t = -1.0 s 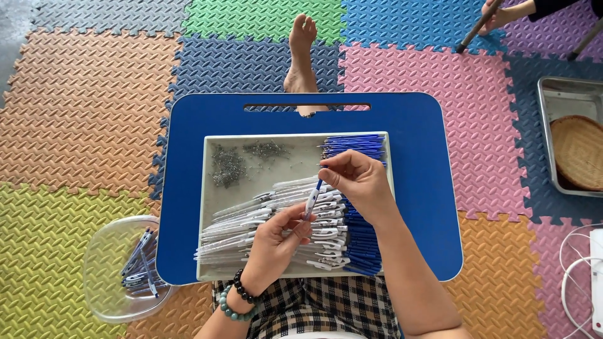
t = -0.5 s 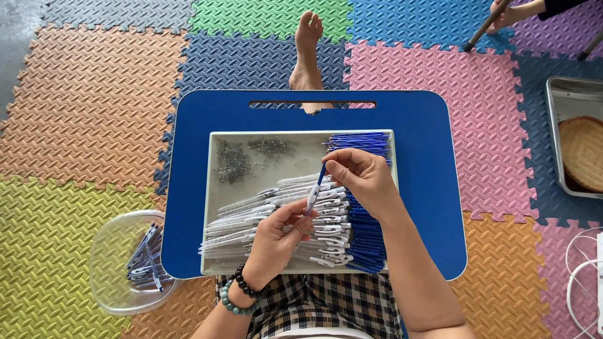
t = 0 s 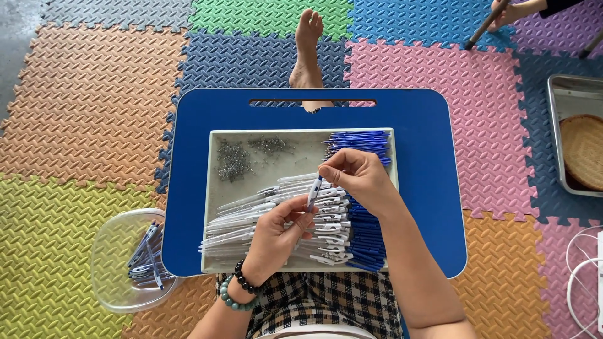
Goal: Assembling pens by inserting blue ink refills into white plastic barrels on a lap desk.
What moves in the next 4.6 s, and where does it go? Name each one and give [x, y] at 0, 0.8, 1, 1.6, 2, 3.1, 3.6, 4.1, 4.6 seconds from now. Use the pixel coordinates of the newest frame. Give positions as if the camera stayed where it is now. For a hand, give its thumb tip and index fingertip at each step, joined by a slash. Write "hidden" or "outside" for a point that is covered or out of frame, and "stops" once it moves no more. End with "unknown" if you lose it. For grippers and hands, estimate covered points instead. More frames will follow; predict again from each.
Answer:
white pen barrel: [312, 198] [311, 196] [303, 194] [150, 222] hidden hidden hidden hidden hidden
white pen barrel: hidden hidden hidden hidden hidden [317, 195] [323, 199] [326, 196] [302, 184]
left hand: [310, 221]/[312, 196] [310, 222]/[311, 196] [300, 221]/[302, 194] [140, 229]/[129, 210] [248, 199]/[254, 188] [312, 220]/[313, 198] [315, 226]/[318, 204] [320, 224]/[323, 201] [306, 194]/[303, 179]
right hand: [322, 173]/[324, 171] [320, 178]/[317, 175] [321, 171]/[311, 162] [324, 160]/[323, 153] [304, 157]/[304, 158] [328, 178]/[332, 169] [335, 192]/[335, 183] [339, 186]/[339, 176] [365, 164]/[367, 161]

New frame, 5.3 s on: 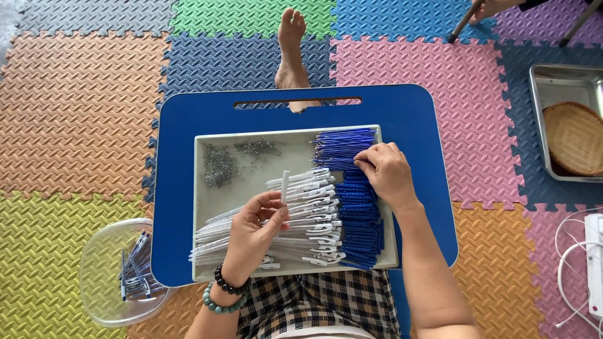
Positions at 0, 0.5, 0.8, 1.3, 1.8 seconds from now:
white pen barrel: [284, 194] [299, 202] [304, 202] [312, 204] [291, 198]
left hand: [287, 215]/[284, 194] [298, 225]/[301, 205] [299, 226]/[303, 207] [306, 229]/[311, 208] [291, 219]/[292, 198]
right hand: [358, 162]/[358, 161] [345, 164]/[338, 160] [349, 166]/[339, 162] [353, 178]/[348, 141] [375, 186]/[368, 177]

